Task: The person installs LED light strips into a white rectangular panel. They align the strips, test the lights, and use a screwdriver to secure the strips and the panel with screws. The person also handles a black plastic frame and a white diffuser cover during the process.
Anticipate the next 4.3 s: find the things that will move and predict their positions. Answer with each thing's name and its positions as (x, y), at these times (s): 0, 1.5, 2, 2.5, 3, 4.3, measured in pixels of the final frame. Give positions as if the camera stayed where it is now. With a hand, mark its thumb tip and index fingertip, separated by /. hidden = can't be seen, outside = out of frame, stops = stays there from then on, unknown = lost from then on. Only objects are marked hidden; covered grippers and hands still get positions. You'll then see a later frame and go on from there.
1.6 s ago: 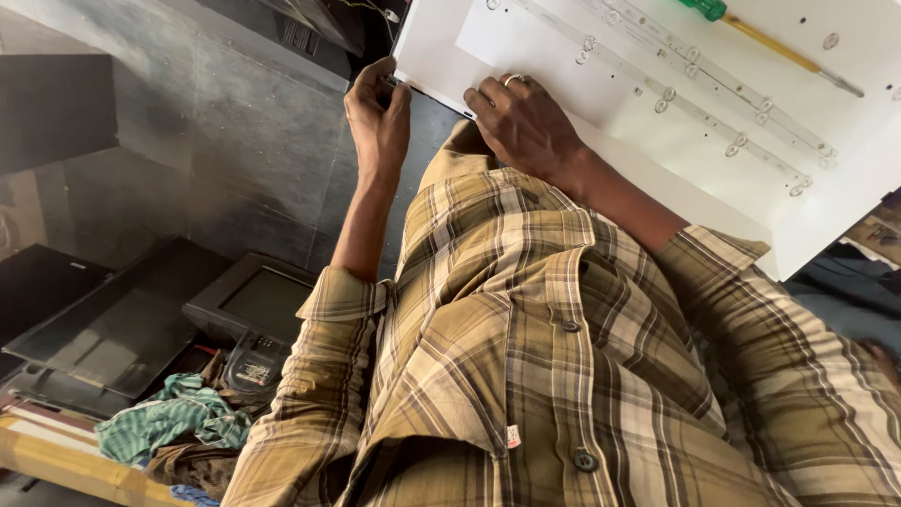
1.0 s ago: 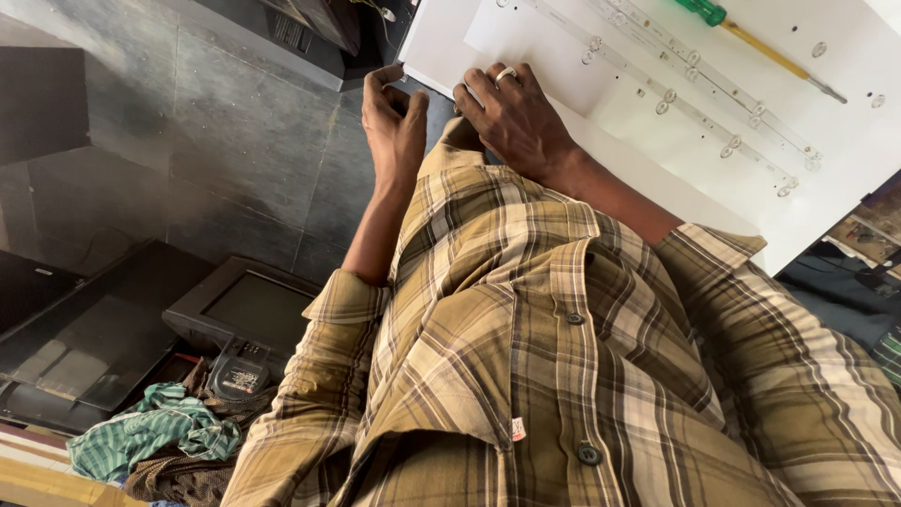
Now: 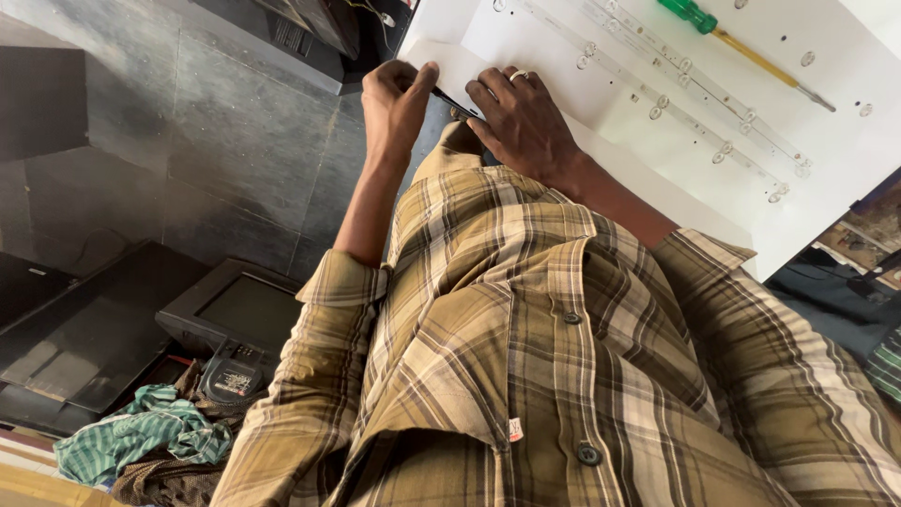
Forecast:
white reflector sheet: (673, 101) (733, 105) (742, 110) (730, 104) (741, 94) (623, 72)
left hand: (429, 69)/(423, 94) outside/(477, 14) outside/(478, 14) (483, 10)/(475, 11) (529, 35)/(503, 39) (535, 70)/(534, 76)
right hand: (472, 125)/(474, 89) (625, 46)/(635, 37) (650, 35)/(644, 35) (630, 34)/(632, 31) (626, 45)/(631, 54) (660, 130)/(676, 108)

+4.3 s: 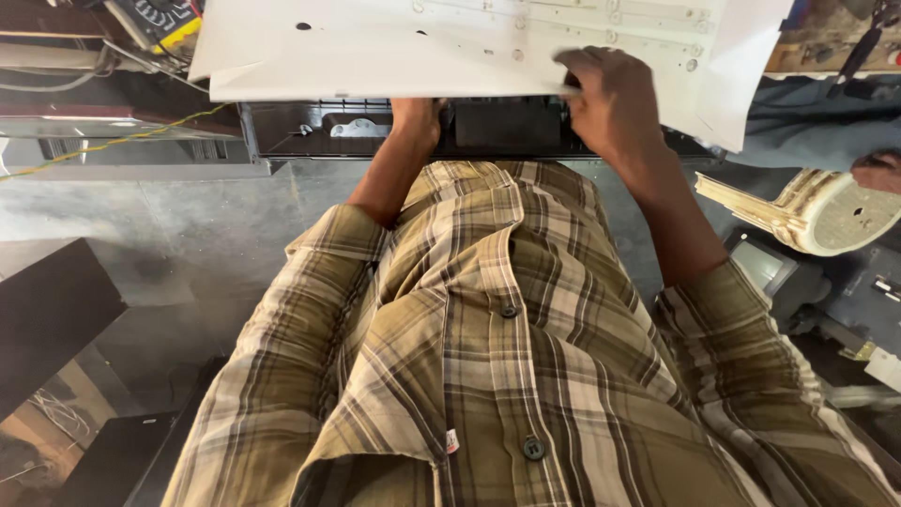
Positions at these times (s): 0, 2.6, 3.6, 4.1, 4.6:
white reflector sheet: (493, 42) hidden (526, 1) (490, 7) outside
left hand: (428, 58)/(430, 63) (469, 52)/(471, 73) outside/(517, 8) outside outside

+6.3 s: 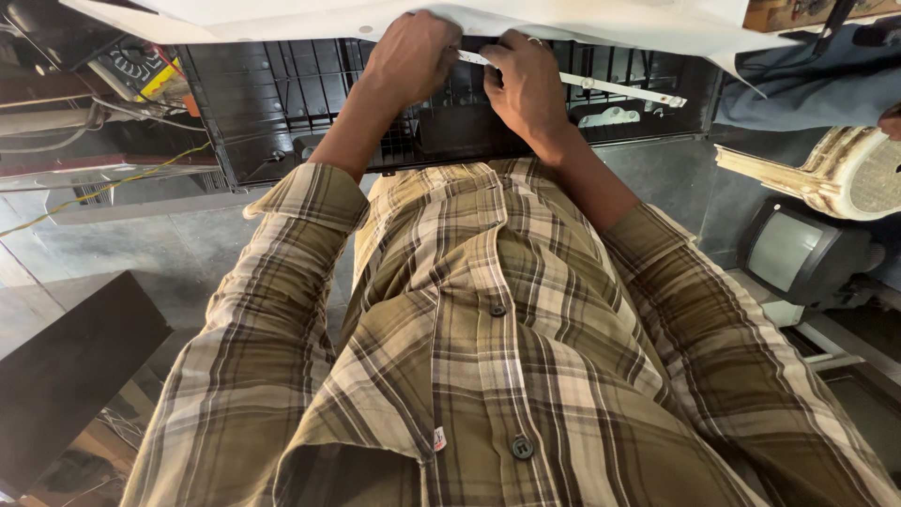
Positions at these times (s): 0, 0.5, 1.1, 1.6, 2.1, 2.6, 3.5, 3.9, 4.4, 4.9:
white LED strip: (481, 59) (486, 59) (491, 66) (491, 70) (491, 75) (491, 76) (496, 70) (499, 72) (502, 72) (502, 104)
left hand: (454, 52)/(446, 52) (462, 59)/(459, 50) (469, 70)/(467, 46) (467, 76)/(467, 47) (472, 77)/(465, 64) (471, 81)/(466, 61) (455, 62)/(469, 43) (459, 66)/(472, 46) (453, 70)/(449, 59) (451, 65)/(449, 60)
right hand: (489, 70)/(484, 51) (486, 69)/(484, 50) (484, 73)/(482, 48) (482, 79)/(483, 55) (484, 81)/(484, 56) (482, 85)/(487, 60) (487, 79)/(490, 66) (489, 81)/(494, 67) (495, 79)/(493, 61) (498, 115)/(497, 96)

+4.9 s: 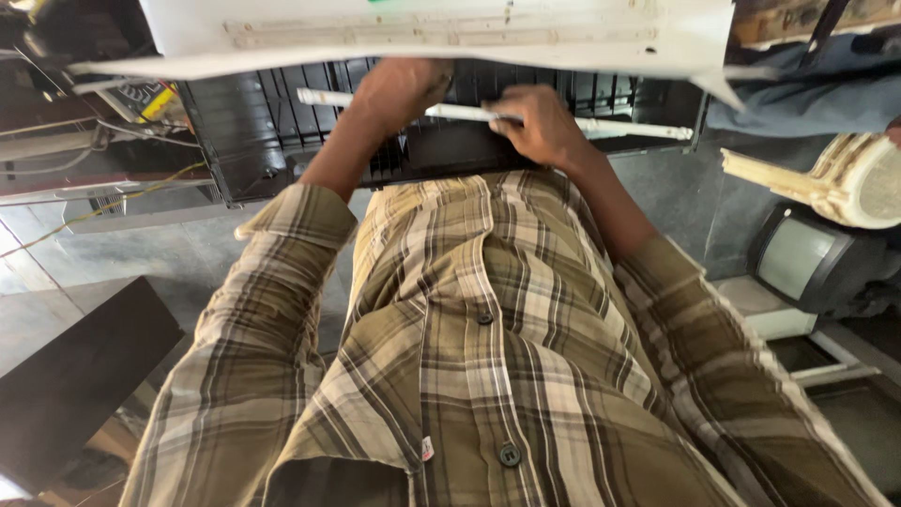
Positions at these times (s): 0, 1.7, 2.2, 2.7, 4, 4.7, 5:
white LED strip: (490, 115) outside outside stops
white LED strip: (443, 35) (443, 35) (443, 35) (443, 35) (574, 0) (557, 148) (577, 136)
left hand: (440, 80)/(437, 75) (460, 94)/(463, 73) (458, 93)/(462, 74) (455, 89)/(456, 72) (452, 80)/(458, 63) (443, 66)/(435, 69) (438, 63)/(442, 48)
right hand: (487, 126)/(486, 108) outside outside outside (598, 11)/(602, 21) (589, 155)/(590, 140) (597, 145)/(599, 132)

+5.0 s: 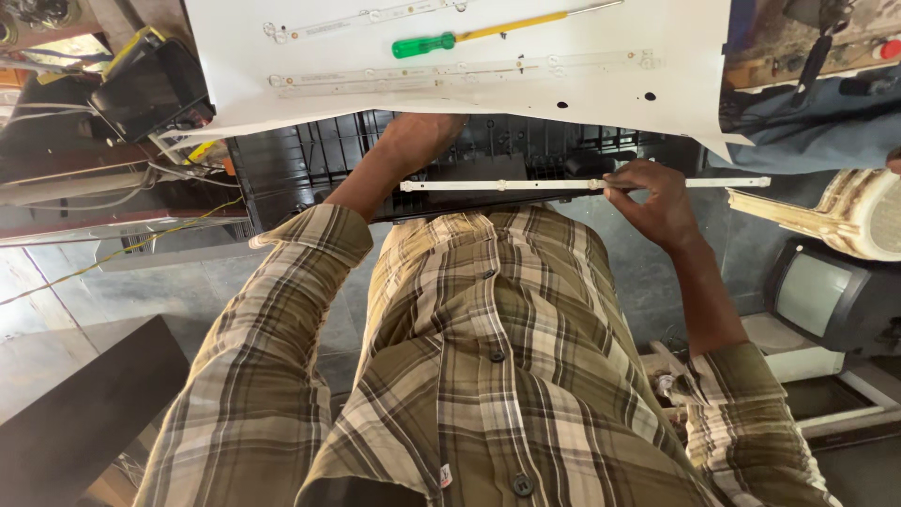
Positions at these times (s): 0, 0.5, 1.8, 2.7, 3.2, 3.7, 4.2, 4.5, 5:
white LED strip: (584, 184) (532, 149) (532, 145) (509, 126) (505, 125) stops
left hand: (455, 118)/(459, 105) (458, 115)/(461, 109) (469, 122)/(463, 119) (470, 116)/(463, 113) (469, 117)/(465, 112) (464, 119)/(458, 118) (461, 120)/(462, 120) stops
right hand: (604, 191)/(606, 180) (545, 158)/(545, 146) (544, 152)/(544, 141) (522, 131)/(522, 121) (517, 130)/(517, 120) stops

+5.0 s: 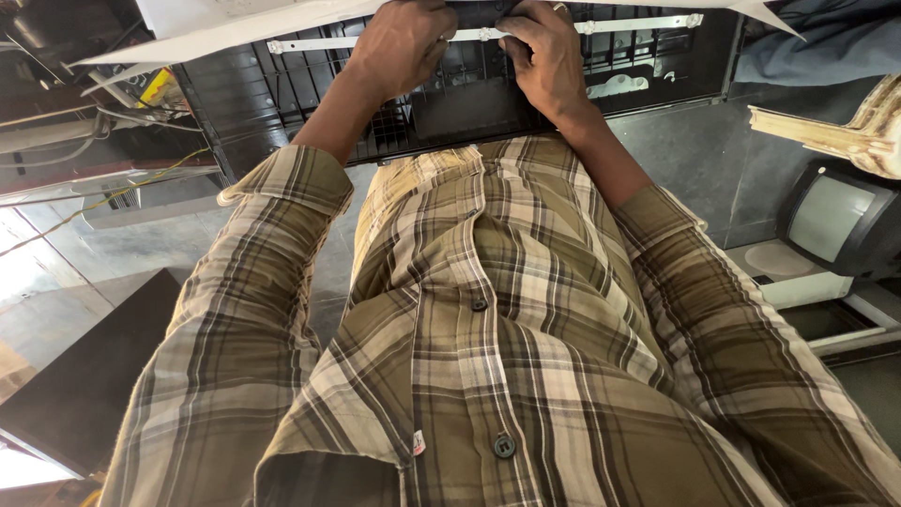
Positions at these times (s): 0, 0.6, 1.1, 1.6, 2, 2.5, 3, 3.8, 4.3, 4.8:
right hand: (504, 40)/(500, 24) (505, 41)/(504, 27) (506, 41)/(503, 25) (505, 43)/(502, 26) (505, 43)/(500, 28) (505, 43)/(501, 28) (503, 41)/(498, 29) (501, 44)/(498, 31) (508, 49)/(505, 42) (499, 43)/(497, 42)

